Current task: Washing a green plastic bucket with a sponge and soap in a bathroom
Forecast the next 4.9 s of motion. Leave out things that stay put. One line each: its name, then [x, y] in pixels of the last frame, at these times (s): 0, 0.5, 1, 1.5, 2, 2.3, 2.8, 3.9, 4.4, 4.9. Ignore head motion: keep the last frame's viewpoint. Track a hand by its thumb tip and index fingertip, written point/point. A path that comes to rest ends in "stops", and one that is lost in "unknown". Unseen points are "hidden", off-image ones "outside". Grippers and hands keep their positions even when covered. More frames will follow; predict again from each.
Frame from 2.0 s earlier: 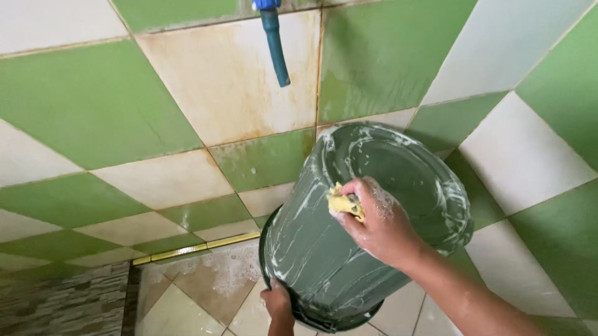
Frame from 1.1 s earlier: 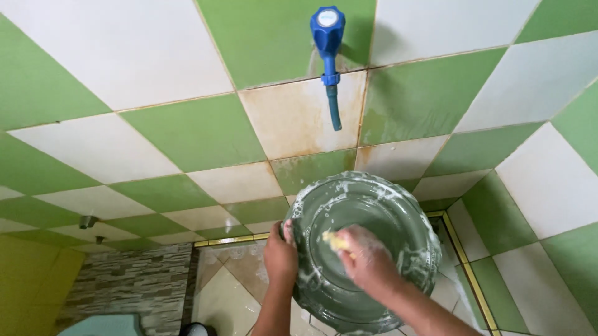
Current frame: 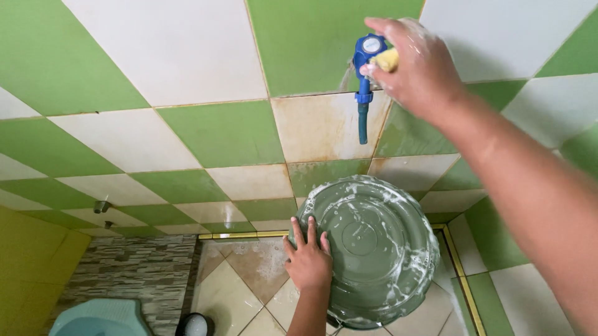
green plastic bucket: [366, 252] [363, 244] [359, 245] [359, 246] [363, 241] [363, 246] [353, 252] [352, 233] [353, 233] [360, 238]
yellow sponge: [384, 61] [342, 195] [357, 189] [327, 191] [309, 218] [334, 189] [375, 286] [312, 177] [338, 193] [368, 212]
blue plastic tap: [370, 54] [371, 83] stops
left hand: [325, 235]/[310, 218] [315, 230]/[307, 213] [289, 227]/[288, 217] [297, 233]/[291, 219] [297, 229]/[291, 221] [298, 228]/[292, 220] [284, 235]/[280, 229] [289, 239]/[278, 228] [282, 239]/[281, 224] [294, 235]/[289, 225]
right hand: [367, 71]/[371, 20] [330, 198]/[344, 175] [362, 197]/[356, 172] [333, 199]/[324, 179] [325, 233]/[307, 209] [337, 197]/[340, 177] [382, 288]/[360, 267] [318, 183]/[313, 167] [312, 257]/[304, 252] [311, 273]/[304, 247]

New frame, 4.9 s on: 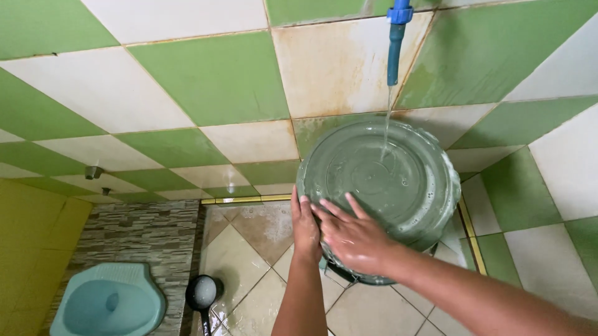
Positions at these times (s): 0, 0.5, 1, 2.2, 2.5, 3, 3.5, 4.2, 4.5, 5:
green plastic bucket: [378, 199] [374, 201] [373, 199] [373, 192] [372, 194] [370, 194] [369, 191] [367, 192] [372, 194] [375, 184]
yellow sponge: [389, 168] [432, 192] [373, 247] [437, 175] [430, 201] [350, 123] [347, 121] [300, 155] [356, 233] [298, 172]
left hand: [303, 197]/[296, 186] [302, 199]/[294, 190] [300, 200]/[292, 191] [301, 196]/[294, 189] [300, 197]/[293, 189] [299, 196]/[292, 188] [295, 194]/[289, 187] [288, 194]/[289, 180] [272, 206]/[287, 190] [285, 189]/[303, 172]
right hand: [324, 238]/[315, 210] [436, 197]/[420, 167] [381, 256]/[368, 253] [441, 181]/[440, 182] [443, 202]/[432, 208] [356, 122]/[346, 123] [355, 129]/[346, 119] [304, 171]/[300, 158] [363, 246]/[342, 238] [297, 186]/[288, 175]

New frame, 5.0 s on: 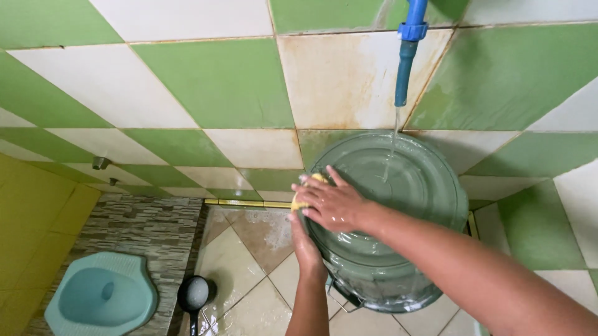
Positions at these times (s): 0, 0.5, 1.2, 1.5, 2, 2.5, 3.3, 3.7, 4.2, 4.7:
yellow sponge: [304, 194] [432, 145] [424, 149] [409, 236] [417, 238] [408, 247] [384, 220] [332, 228] [311, 208] [335, 196]
left hand: [287, 213]/[309, 196] [309, 218]/[299, 214] [306, 217]/[297, 210] [307, 216]/[298, 209] [311, 219]/[301, 212] [313, 221]/[300, 214] [315, 223]/[302, 217] [301, 229]/[298, 218] [297, 230]/[298, 219] [311, 224]/[297, 217]
right hand: [301, 211]/[293, 196] [435, 157]/[434, 156] [432, 164]/[426, 141] [402, 258]/[414, 225] [431, 264]/[416, 236] [421, 257]/[408, 244] [397, 222]/[390, 212] [347, 252]/[329, 241] [315, 241]/[303, 225] [333, 197]/[318, 178]

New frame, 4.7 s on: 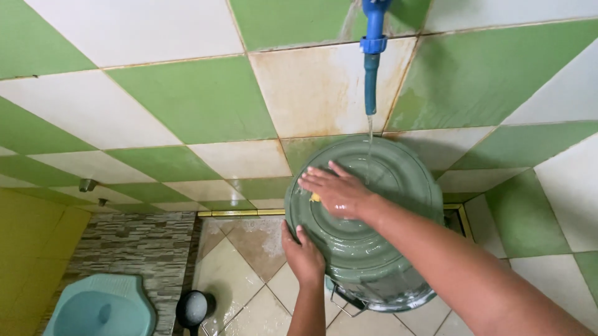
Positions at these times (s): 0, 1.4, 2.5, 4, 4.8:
green plastic bucket: [364, 221] [366, 219] [365, 215] [358, 224] [349, 229]
yellow sponge: [316, 197] [312, 223] [448, 237] [346, 197] [346, 197]
left hand: [296, 228]/[282, 222] [293, 230]/[282, 222] [276, 217]/[277, 218] [337, 213]/[310, 188] [328, 216]/[306, 191]
right hand: [314, 198]/[298, 180] [322, 219]/[301, 201] [445, 235]/[443, 232] [385, 146]/[378, 125] [339, 63]/[303, 45]

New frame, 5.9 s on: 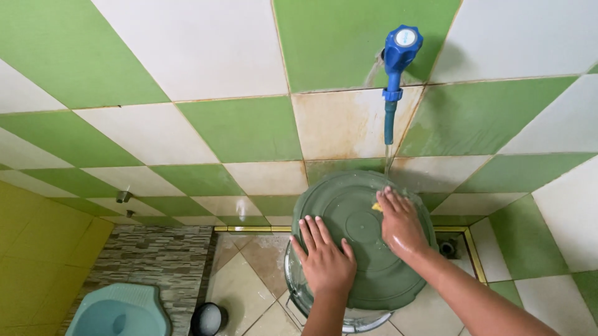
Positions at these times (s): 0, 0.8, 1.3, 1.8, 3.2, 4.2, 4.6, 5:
green plastic bucket: [360, 248] [361, 248] [361, 243] [351, 240] [351, 240] [371, 222] [361, 224] [335, 236]
yellow sponge: [378, 205] [373, 164] [401, 164] [435, 165] outside hidden hidden hidden
left hand: [345, 240]/[316, 218] [346, 239]/[317, 217] [352, 231]/[331, 210] [388, 161]/[387, 169] outside [357, 226]/[317, 228] [341, 222]/[309, 222] [308, 246]/[285, 250]
right hand: [388, 215]/[379, 192] [366, 160]/[358, 154] [381, 159]/[390, 170] [423, 160]/[413, 155] outside [444, 184]/[443, 179] [439, 182]/[427, 185] [407, 211]/[406, 212]

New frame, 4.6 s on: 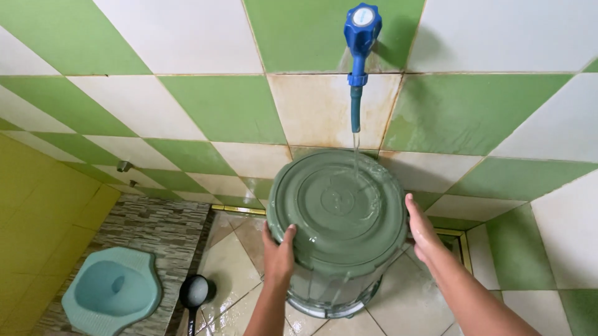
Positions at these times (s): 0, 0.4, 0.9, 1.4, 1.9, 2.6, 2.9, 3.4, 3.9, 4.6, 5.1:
green plastic bucket: [336, 229] [307, 238] [293, 251] [300, 251] [326, 248] [347, 249] [352, 251] [342, 259] [353, 259] [355, 255] [357, 249]
short teal hose: [355, 110] [355, 110] [355, 110] [355, 110] [355, 110] [355, 110] [355, 110] [355, 110] [355, 110] [355, 110] [349, 127]
left hand: [292, 226]/[264, 222] [253, 248]/[235, 248] [238, 264]/[236, 253] [174, 280]/[198, 280] [200, 276]/[227, 263] [285, 243]/[273, 242] [355, 248]/[325, 220] [355, 229]/[338, 202] [373, 177]/[357, 160] [368, 246]/[348, 219] [369, 241]/[347, 213]
right hand: [409, 195]/[402, 196] [383, 221]/[384, 222] [378, 243]/[370, 249] [404, 223]/[393, 230] [432, 224]/[432, 220] [416, 229]/[450, 186] [374, 180]/[386, 166] [346, 174]/[357, 178] [375, 189]/[385, 193] [378, 173]/[384, 151] [349, 129]/[345, 132]

